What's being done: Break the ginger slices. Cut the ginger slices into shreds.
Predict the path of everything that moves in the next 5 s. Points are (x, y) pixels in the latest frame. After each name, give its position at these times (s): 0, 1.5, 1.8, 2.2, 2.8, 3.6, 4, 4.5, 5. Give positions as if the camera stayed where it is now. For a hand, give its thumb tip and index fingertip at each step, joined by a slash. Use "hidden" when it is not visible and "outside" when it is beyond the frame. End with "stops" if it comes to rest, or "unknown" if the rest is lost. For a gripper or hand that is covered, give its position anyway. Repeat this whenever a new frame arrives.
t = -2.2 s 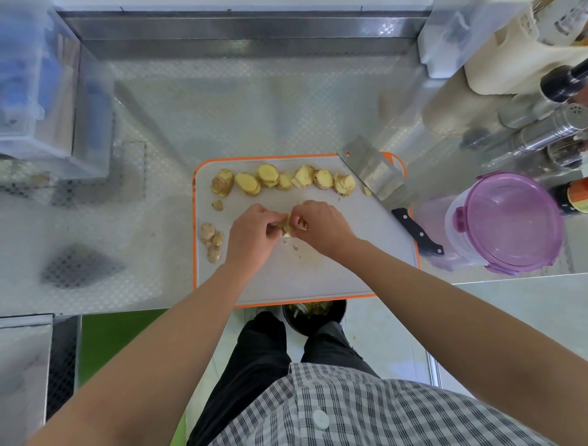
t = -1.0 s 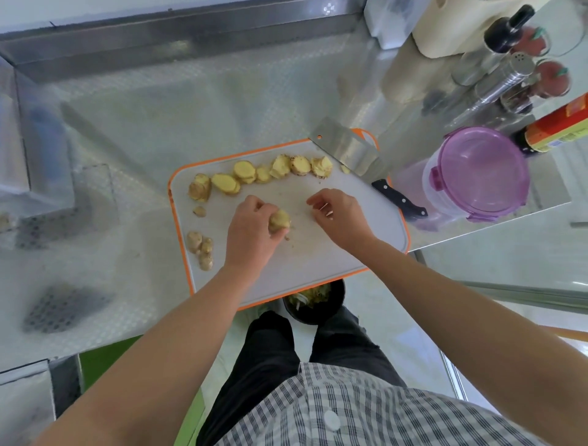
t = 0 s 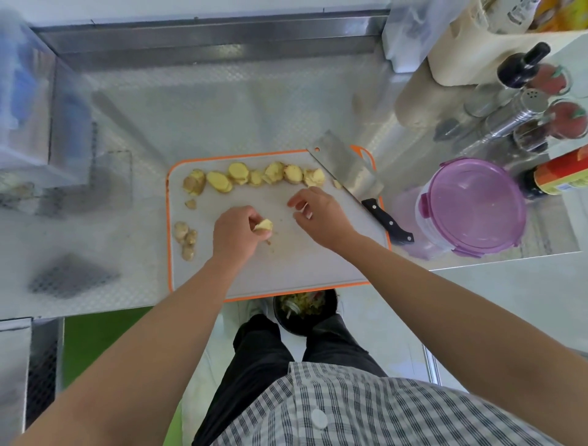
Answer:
cleaver with black handle: (357, 180) (357, 180) (357, 180) (357, 180) (349, 177) (359, 184) (366, 174) (359, 183) (349, 193)
irregular ginger slices: (263, 225) (199, 207) stops
stack of round ginger slices: (293, 174) (299, 174) (295, 177) (296, 180) (316, 221) (310, 230) (310, 232) stops
left hand: (270, 233)/(259, 223) (291, 190)/(295, 167) (289, 187)/(293, 170) (289, 191)/(288, 175) (312, 235)/(309, 218) (308, 235)/(302, 220) (325, 215)/(319, 198) (330, 186)/(327, 188) (310, 226)/(307, 226)
right hand: (299, 213)/(292, 206) (336, 189)/(330, 172) (308, 186)/(311, 171) (309, 186)/(314, 170) (353, 196)/(361, 178) (373, 213)/(372, 207) (378, 205)/(378, 204) (374, 205)/(374, 205) (361, 217)/(365, 223)

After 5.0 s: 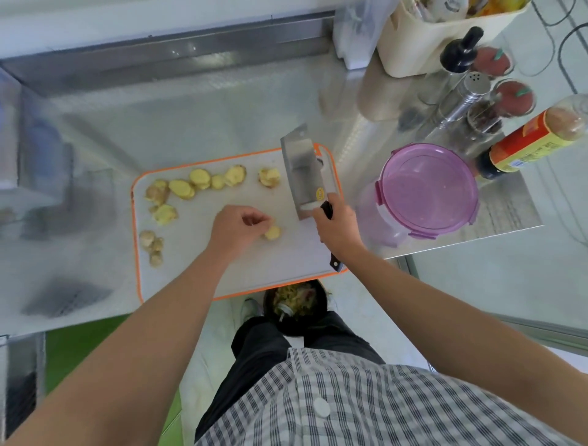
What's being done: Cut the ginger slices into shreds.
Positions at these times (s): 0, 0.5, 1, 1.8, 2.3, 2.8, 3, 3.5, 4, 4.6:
cleaver with black handle: (310, 189) (299, 213) (292, 227) (266, 234) (265, 239) (264, 242) (261, 236) stops
stack of round ginger slices: (271, 232) (271, 231) (272, 232) (267, 245) stops
left hand: (272, 224)/(269, 224) (267, 230)/(264, 222) (265, 242)/(265, 226) (267, 257)/(260, 237) (254, 268)/(261, 261) (256, 265)/(266, 257) (259, 262)/(264, 257) stops
right hand: (319, 210)/(321, 215) (316, 230)/(321, 237) (317, 246)/(321, 245) (295, 249)/(294, 238) (298, 248)/(296, 242) (300, 253)/(294, 245) (293, 251)/(292, 244) (297, 253)/(291, 249) stops

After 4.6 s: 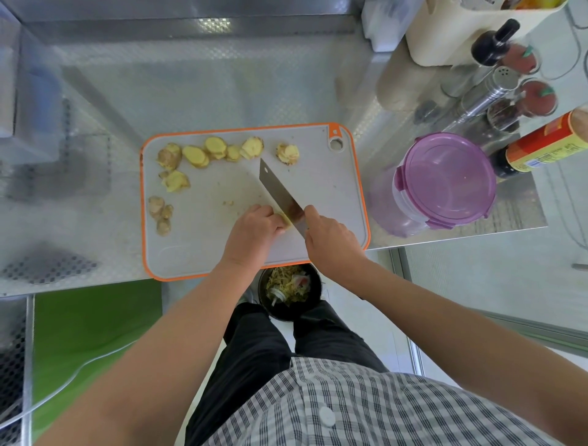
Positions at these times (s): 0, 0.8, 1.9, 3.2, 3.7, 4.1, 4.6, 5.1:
left hand: (273, 241)/(277, 234) (272, 240)/(278, 235) (275, 234)/(279, 232) (284, 222)/(275, 222) stops

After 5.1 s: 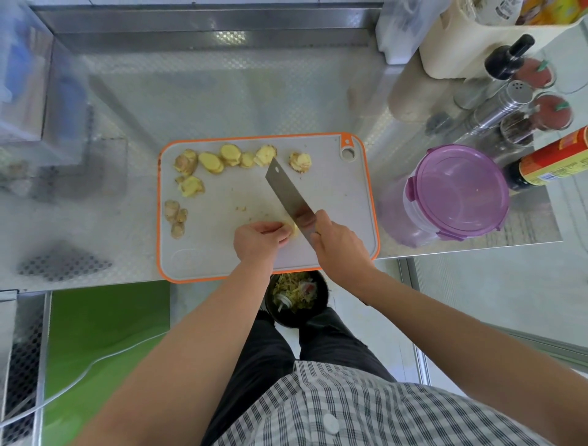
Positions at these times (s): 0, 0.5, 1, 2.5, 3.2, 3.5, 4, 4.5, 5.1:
cleaver with black handle: (298, 207) (291, 214) (297, 217) (294, 219) (296, 219) (296, 222) (291, 217) (298, 221) (289, 218)
stack of round ginger slices: (290, 230) (290, 232) (290, 234) (291, 235) (289, 235) (289, 235) (305, 220) (290, 238) (304, 220)
right hand: (318, 232)/(320, 231) (318, 240)/(311, 229) (324, 242)/(320, 236) (322, 246)/(314, 238) (320, 243)/(316, 235) (321, 246)/(314, 233) (309, 244)/(310, 234) (319, 246)/(317, 242) (315, 247)/(309, 233)

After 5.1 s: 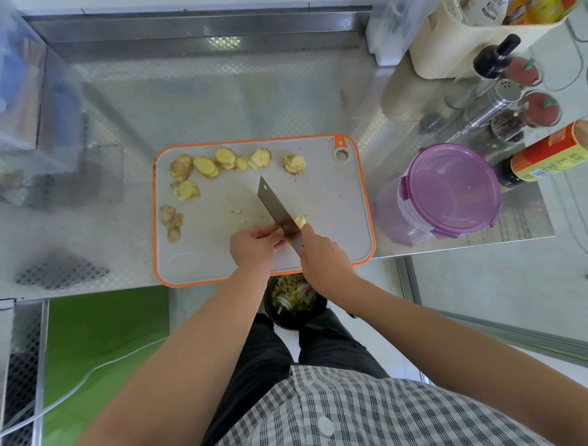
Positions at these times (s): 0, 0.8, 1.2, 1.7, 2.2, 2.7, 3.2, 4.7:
cleaver with black handle: (285, 220) (279, 227) (315, 216) (343, 194) (336, 185) (320, 213) (316, 220) (307, 225)
stack of round ginger slices: (300, 222) (304, 222) (334, 211) (339, 210) (344, 210) stops
stack of rough-edged ginger slices: (294, 164) (294, 164) (294, 164) (294, 164) (294, 185) (293, 206) (293, 227) (294, 233)
left hand: (281, 233)/(277, 230) (259, 228)/(263, 232) (286, 220)/(289, 218) (291, 189)/(290, 170) (283, 190)/(290, 180) (274, 228)/(274, 216) (291, 243)/(284, 213) (287, 242)/(293, 244)
right hand: (310, 248)/(305, 235) (304, 249)/(304, 244) (333, 239)/(335, 240) (355, 215)/(356, 209) (348, 209)/(348, 206) (335, 235)/(337, 230) (333, 241)/(334, 239) (334, 251)/(329, 245)

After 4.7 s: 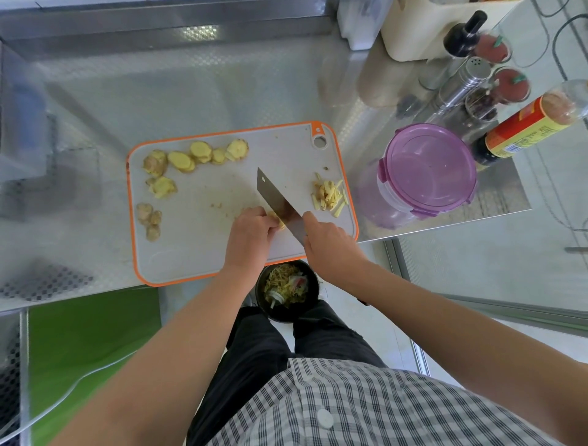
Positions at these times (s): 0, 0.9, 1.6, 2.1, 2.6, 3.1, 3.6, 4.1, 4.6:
cleaver with black handle: (288, 212) (283, 208) (280, 206) (271, 206) (275, 204) (278, 209) (272, 203) (275, 210) (274, 205)
left hand: (270, 232)/(276, 234) (267, 236)/(271, 237) (267, 236)/(272, 235) (271, 229)/(271, 232) (274, 222)/(267, 221) stops
right hand: (316, 237)/(311, 231) (311, 232)/(307, 227) (307, 230)/(305, 227) (299, 236)/(295, 230) (297, 228)/(299, 226) (305, 233)/(302, 229) (292, 227)/(296, 227) (306, 235)/(300, 231) (297, 230)/(297, 227)

